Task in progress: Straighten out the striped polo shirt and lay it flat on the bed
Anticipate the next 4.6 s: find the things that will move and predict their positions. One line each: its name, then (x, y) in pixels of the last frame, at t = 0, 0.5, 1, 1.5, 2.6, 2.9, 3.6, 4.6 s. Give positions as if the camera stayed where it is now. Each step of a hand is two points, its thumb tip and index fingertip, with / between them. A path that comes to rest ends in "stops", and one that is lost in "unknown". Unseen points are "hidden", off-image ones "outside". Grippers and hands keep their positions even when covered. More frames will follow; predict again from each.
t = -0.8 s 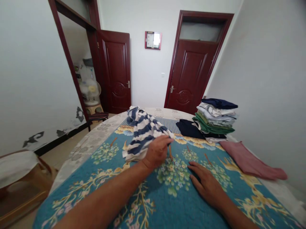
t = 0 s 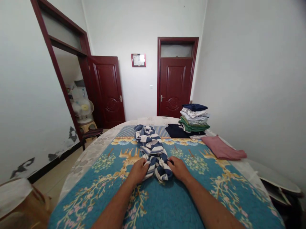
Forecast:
blue and white striped polo shirt: (153, 151) (168, 165) (163, 156) (159, 150) (159, 154) (159, 154) (165, 152) (160, 158)
left hand: (149, 163)/(148, 168) (151, 183)/(151, 181) (148, 161)/(146, 162) (157, 173)/(160, 168) (141, 155)/(145, 151) (141, 154)/(146, 151) (153, 165)/(152, 153) (168, 170)/(172, 167)

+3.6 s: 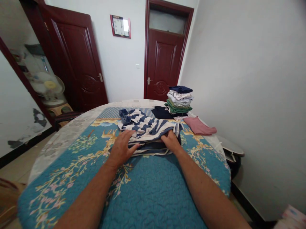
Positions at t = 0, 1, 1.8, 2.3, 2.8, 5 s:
blue and white striped polo shirt: (148, 131) (143, 136) (144, 140) (147, 140) (137, 147) (140, 142)
left hand: (136, 143)/(135, 132) (151, 146)/(154, 143) (120, 134)/(118, 129) (147, 142)/(149, 142) (106, 132)/(105, 128) (120, 129)/(121, 128)

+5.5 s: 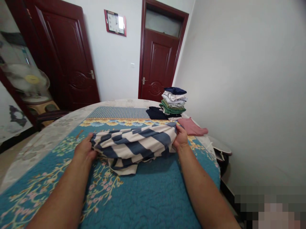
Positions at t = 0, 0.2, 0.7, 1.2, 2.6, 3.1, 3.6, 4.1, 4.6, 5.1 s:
blue and white striped polo shirt: (135, 144) (137, 144) (137, 147) (137, 144) (142, 150) (137, 147) (134, 146) (141, 149) (141, 147) (136, 149)
right hand: (175, 124)/(172, 124) (175, 124)/(173, 124) (134, 152)/(130, 150) (127, 159)/(127, 160) (170, 126)/(172, 128) (151, 137)/(149, 135) (160, 128)/(161, 127) (161, 127)/(161, 126) (164, 126)/(166, 126) (144, 142)/(144, 135)

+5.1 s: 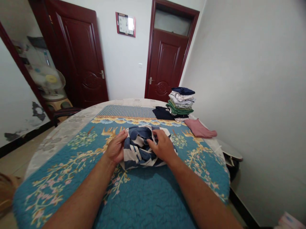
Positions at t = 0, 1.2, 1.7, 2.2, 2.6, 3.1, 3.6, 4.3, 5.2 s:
blue and white striped polo shirt: (143, 147) (150, 148) (147, 147) (137, 142) (140, 141) (141, 143) (141, 144) (143, 141) (145, 147)
left hand: (130, 135)/(131, 130) (143, 147)/(144, 139) (129, 131)/(133, 132) (110, 123)/(113, 125) (113, 125)/(116, 130) (114, 126)/(117, 128) (119, 129)/(117, 122) (122, 132)/(119, 120) (132, 142)/(135, 142)

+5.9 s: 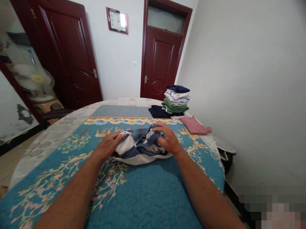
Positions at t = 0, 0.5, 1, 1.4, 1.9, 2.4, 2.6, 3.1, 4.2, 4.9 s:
left hand: (127, 134)/(129, 133) (125, 132)/(123, 130) (119, 139)/(125, 137) (127, 140)/(128, 137) (130, 140)/(131, 137) (131, 140)/(131, 137) (131, 140)/(130, 138) (132, 140)/(132, 138) (144, 144)/(147, 132) (134, 133)/(133, 136)
right hand: (157, 135)/(152, 130) (157, 137)/(151, 135) (158, 140)/(150, 130) (157, 141)/(148, 137) (154, 138)/(150, 135) (153, 139)/(149, 139) (153, 138)/(150, 138) (151, 136)/(148, 135) (157, 138)/(154, 136) (154, 134)/(152, 132)

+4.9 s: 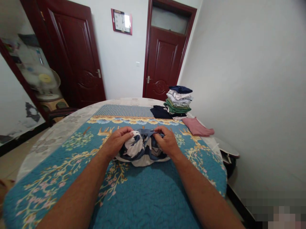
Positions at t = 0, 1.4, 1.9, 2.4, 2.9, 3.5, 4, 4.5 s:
left hand: (135, 133)/(134, 136) (147, 148)/(145, 152) (146, 146)/(145, 149) (147, 148)/(146, 151) (147, 149)/(146, 152) (140, 139)/(138, 143) (142, 140)/(141, 145) (144, 139)/(141, 145)
right hand: (155, 134)/(153, 132) (158, 134)/(154, 133) (155, 136)/(154, 134) (154, 137)/(153, 135) (152, 137)/(151, 136) (155, 144)/(152, 144) (146, 148)/(142, 146) (146, 145)/(142, 142)

